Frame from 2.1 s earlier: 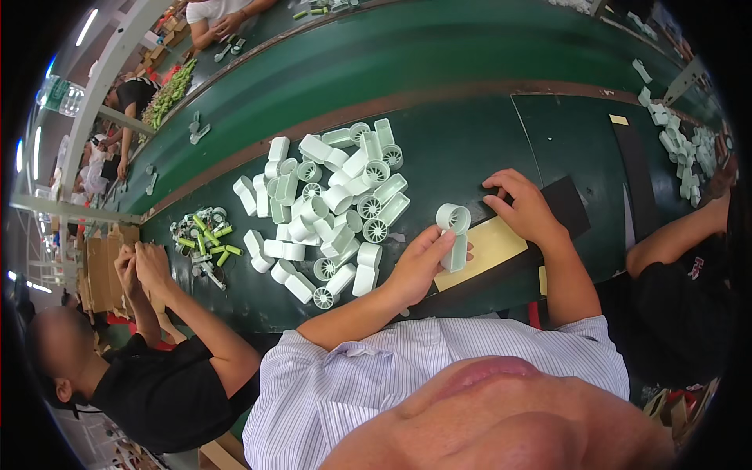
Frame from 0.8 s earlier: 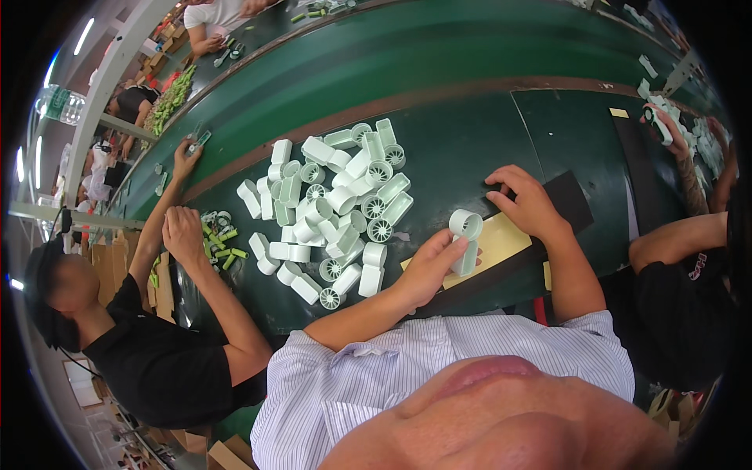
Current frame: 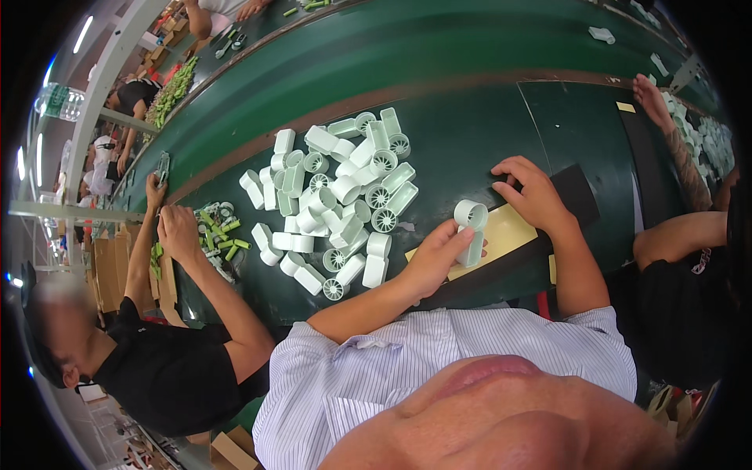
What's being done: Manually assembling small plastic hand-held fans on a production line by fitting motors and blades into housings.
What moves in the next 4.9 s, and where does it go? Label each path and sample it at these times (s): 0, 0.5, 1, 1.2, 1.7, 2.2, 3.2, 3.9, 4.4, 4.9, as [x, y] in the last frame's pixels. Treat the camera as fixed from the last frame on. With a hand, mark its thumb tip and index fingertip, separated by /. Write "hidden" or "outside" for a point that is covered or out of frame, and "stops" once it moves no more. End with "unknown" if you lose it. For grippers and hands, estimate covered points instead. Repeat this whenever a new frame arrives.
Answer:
mint green fan housing: [471, 229] [467, 228] [459, 220] [462, 221] [461, 222] [461, 219] [458, 215] [460, 216] [464, 217] [470, 218]
left hand: [467, 229]/[478, 227] [462, 227]/[474, 227] [449, 216]/[470, 221] [452, 217]/[471, 222] [451, 216]/[470, 221] [453, 215]/[469, 216] [450, 212]/[467, 216] [452, 214]/[467, 215] [459, 217]/[472, 215] [471, 220]/[478, 216]

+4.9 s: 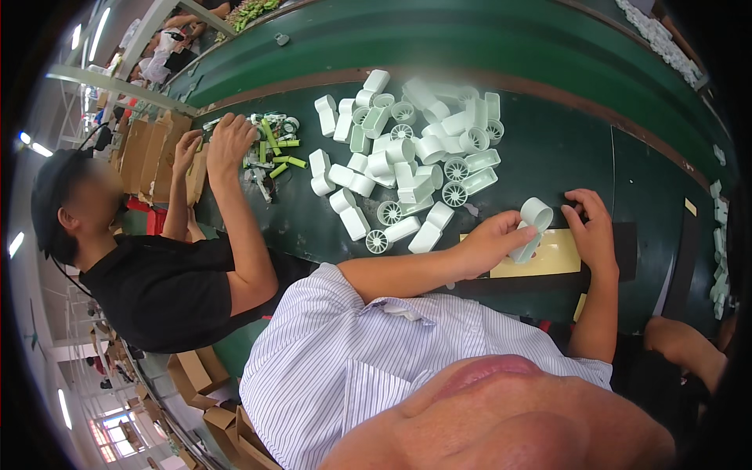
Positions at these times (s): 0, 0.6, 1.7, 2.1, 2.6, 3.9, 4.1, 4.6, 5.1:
mint green fan housing: [531, 227] [533, 229] [541, 267] [419, 289] [422, 235] [388, 219] [400, 204] [372, 41] [403, 67]
mint green fan housing: [431, 228] [431, 228] [431, 228] [431, 228] [447, 204] [460, 203] stops
mint green fan housing: [349, 214] [349, 214] [349, 214] [349, 214] [349, 214] [341, 199] [347, 191] [366, 194] [366, 194]
left hand: [533, 229]/[537, 229] [534, 231]/[539, 231] [529, 282]/[538, 253] [409, 307]/[429, 280] [421, 253]/[426, 222] [395, 233]/[387, 203] [405, 221]/[399, 189] [368, 44]/[363, 52] [404, 59]/[403, 70]
right hand: [569, 210]/[572, 197] [571, 209]/[574, 196] [563, 207]/[564, 185] [445, 180]/[423, 148] [477, 145]/[465, 140] [428, 113]/[408, 101] [413, 125]/[390, 108] [401, 95]/[407, 70] [414, 102]/[418, 89]

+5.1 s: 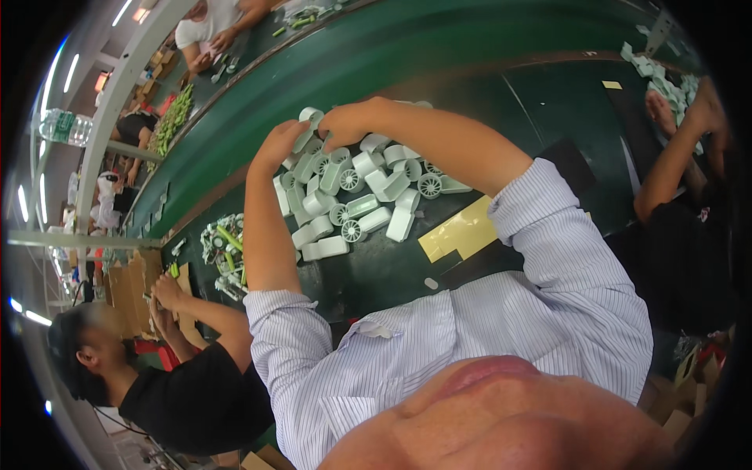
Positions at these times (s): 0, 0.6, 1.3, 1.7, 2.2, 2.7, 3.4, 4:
mint green fan housing: [308, 126] [309, 115] [422, 191] [450, 204] [430, 195] [428, 190] stops
left hand: [305, 119]/[309, 128] [312, 117]/[310, 122] [426, 201]/[425, 185] [456, 216]/[452, 207] [437, 203]/[435, 197] [433, 195]/[439, 187] [424, 193]/[440, 187] [419, 190]/[437, 181]
right hand: [329, 150]/[329, 137] [345, 147]/[341, 136] [450, 150]/[439, 131] [464, 165]/[451, 144] [480, 169]/[467, 138] [485, 152]/[479, 130] unknown

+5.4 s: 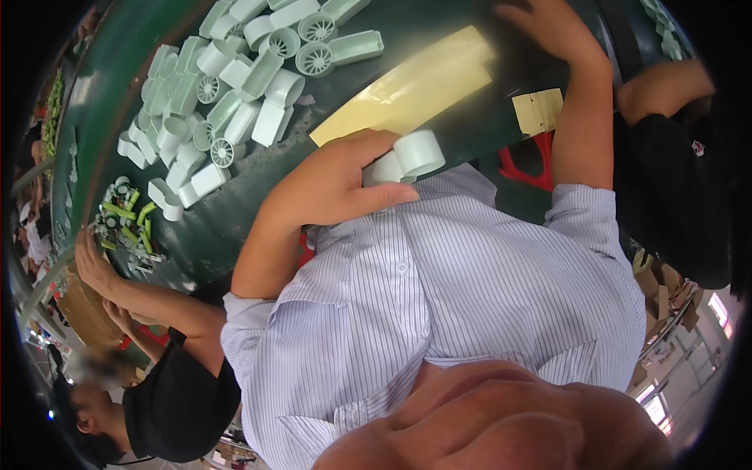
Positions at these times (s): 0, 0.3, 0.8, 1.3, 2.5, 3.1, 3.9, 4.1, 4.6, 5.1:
mint green fan housing: [405, 160] [301, 138] [285, 96] [339, 74] [275, 66] [314, 67] [320, 81] [321, 82] [331, 82] [346, 82]
left hand: [401, 196]/[404, 150] [301, 159]/[320, 126] [247, 80]/[292, 61] [333, 76]/[354, 60] [273, 67]/[295, 47] [309, 67]/[333, 54] [289, 72]/[345, 73] [298, 76]/[343, 72] [309, 78]/[349, 73] [339, 79]/[361, 81]
right hand: [511, 8]/outside [510, 36]/[510, 13] [506, 38]/[507, 20] [486, 45]/[485, 26] [424, 42]/[408, 14] [428, 44]/[412, 14] [432, 39]/[418, 15] [430, 38]/[418, 12] [432, 36]/[417, 12] [437, 32]/[422, 8]

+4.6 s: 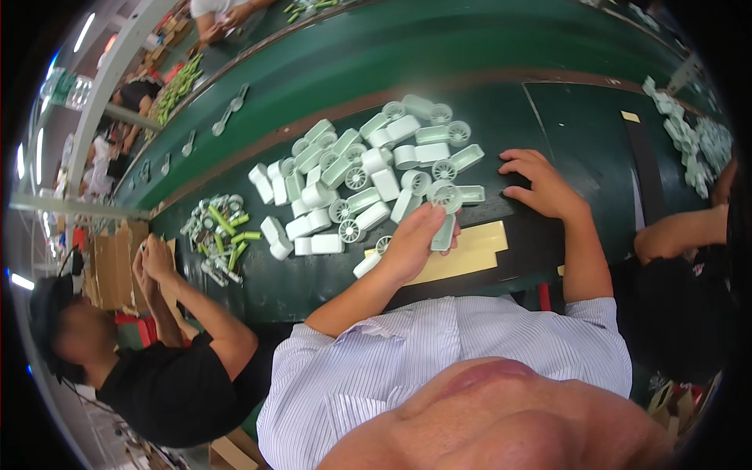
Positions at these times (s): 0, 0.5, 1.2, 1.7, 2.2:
left hand: [434, 205]/[455, 210] [453, 213]/[463, 218] [454, 215]/[463, 213] [450, 217]/[461, 215] [441, 218]/[455, 212]

